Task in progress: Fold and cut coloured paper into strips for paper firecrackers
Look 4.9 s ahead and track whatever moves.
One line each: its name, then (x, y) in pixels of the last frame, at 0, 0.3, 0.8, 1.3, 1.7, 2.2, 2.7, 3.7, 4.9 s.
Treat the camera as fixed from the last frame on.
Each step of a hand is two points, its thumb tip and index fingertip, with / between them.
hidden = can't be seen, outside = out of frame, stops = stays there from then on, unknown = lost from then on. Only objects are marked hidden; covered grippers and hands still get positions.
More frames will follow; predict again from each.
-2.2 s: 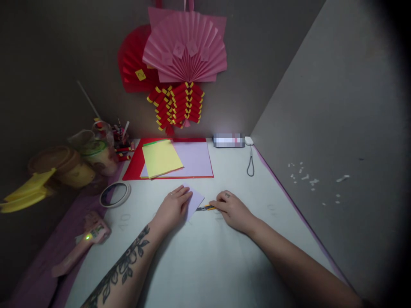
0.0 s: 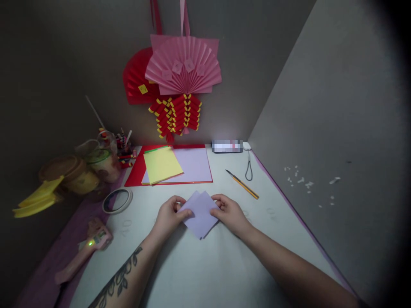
lilac paper piece: (203, 215) (209, 203) (197, 210) (197, 213) (201, 241) (199, 214) (204, 208) stops
lilac paper piece: (196, 213) (178, 201) (169, 199) stops
left hand: (193, 211)/(186, 205) (170, 197)/(167, 195) (193, 205)/(194, 202) (188, 203)/(191, 203) (200, 219)/(204, 222) (196, 211)/(198, 201) (189, 202)/(191, 199) (196, 210)/(185, 209) (196, 210)/(187, 211)
right hand: (211, 212)/(209, 201) (217, 201)/(218, 197) (210, 211)/(210, 200) (219, 205)/(218, 204) (209, 232)/(202, 217) (211, 221)/(208, 220) (215, 204)/(222, 213) (215, 206)/(221, 212) (215, 204)/(224, 204)

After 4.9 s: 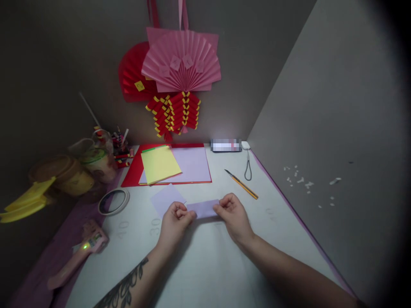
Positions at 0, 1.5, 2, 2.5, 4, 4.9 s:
lilac paper piece: (203, 210) (202, 211) (203, 212) (210, 201) (202, 210) (201, 209)
lilac paper piece: (167, 200) (167, 200) (167, 200) (158, 198) (153, 204) (153, 204)
left hand: (195, 212)/(185, 212) (195, 212)/(192, 212) (196, 213)/(192, 215) (182, 211)/(179, 193) (192, 209)/(186, 208) (192, 209)/(188, 207)
right hand: (215, 205)/(223, 205) (212, 207)/(219, 213) (214, 207)/(223, 214) (219, 197)/(228, 206) (214, 205)/(223, 213) (212, 203)/(220, 211)

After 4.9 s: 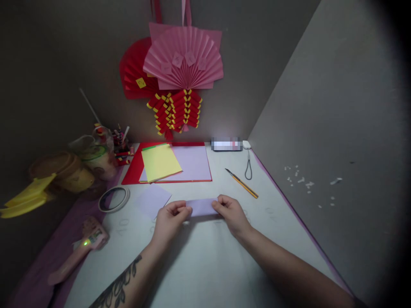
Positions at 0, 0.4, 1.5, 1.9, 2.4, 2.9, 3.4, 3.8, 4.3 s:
left hand: (192, 207)/(188, 205) (190, 207)/(186, 205) (190, 214)/(200, 210) (193, 213)/(199, 212) (196, 216)/(199, 210) (195, 215)/(199, 211) (194, 214)/(197, 213) (194, 214)/(197, 214) (192, 220)/(199, 210)
right hand: (212, 201)/(220, 209) (210, 202)/(219, 209) (207, 211)/(200, 208) (203, 231)/(195, 220) (208, 242)/(202, 223) (214, 234)/(212, 215) (205, 237)/(198, 220) (193, 238)/(184, 225) (200, 242)/(199, 219)

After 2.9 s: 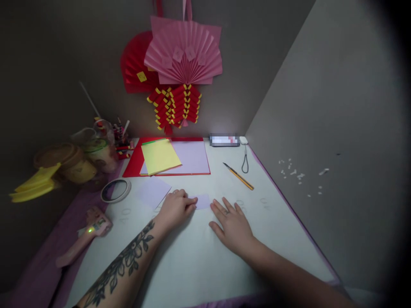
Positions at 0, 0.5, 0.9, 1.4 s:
right hand: (211, 222)/(210, 205) (203, 224)/(197, 209) (192, 225)/(184, 214) (199, 229)/(197, 209)

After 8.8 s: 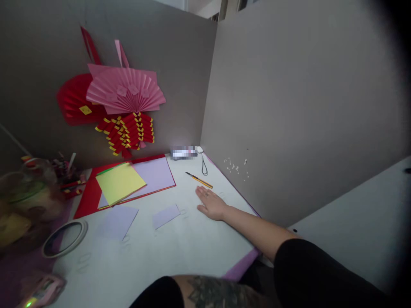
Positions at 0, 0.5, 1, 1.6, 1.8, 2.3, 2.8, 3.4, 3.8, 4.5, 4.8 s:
yellow utility knife: (200, 181) (200, 181) (200, 181) (200, 181) (200, 181) (200, 181) (200, 181) (200, 181) (200, 181) (184, 195) (183, 195)
lilac paper piece: (166, 216) (166, 216) (166, 216) (165, 210) (165, 208) (171, 200) (164, 208) (162, 207) stops
right hand: (198, 206)/(197, 190) (253, 238)/(254, 234) (185, 211)/(183, 197) (156, 218)/(150, 198) (162, 242)/(155, 212) (177, 213)/(176, 197) (169, 227)/(163, 210) (170, 224)/(167, 208) (185, 194)/(183, 184) (190, 193)/(187, 193) (188, 194)/(184, 195)

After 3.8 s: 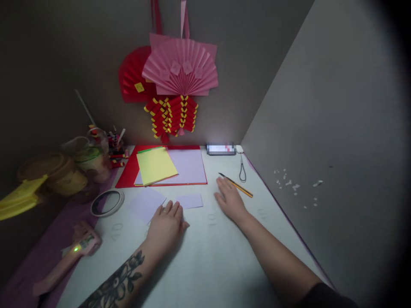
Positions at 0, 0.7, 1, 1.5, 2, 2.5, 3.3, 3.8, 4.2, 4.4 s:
yellow utility knife: (237, 186) (216, 195) (215, 195) (213, 197) (210, 200) (213, 194) (212, 195) (210, 200) (214, 197) (213, 198)
left hand: (184, 221)/(183, 206) (189, 220)/(188, 199) unknown
right hand: (217, 194)/(215, 182) (223, 195)/(219, 193) (219, 196)/(215, 195) (218, 198)/(213, 197) (217, 200)/(212, 200) (218, 195)/(215, 195) (216, 196)/(212, 196) (215, 200)/(212, 201) (220, 196)/(216, 196) (219, 197)/(214, 197)

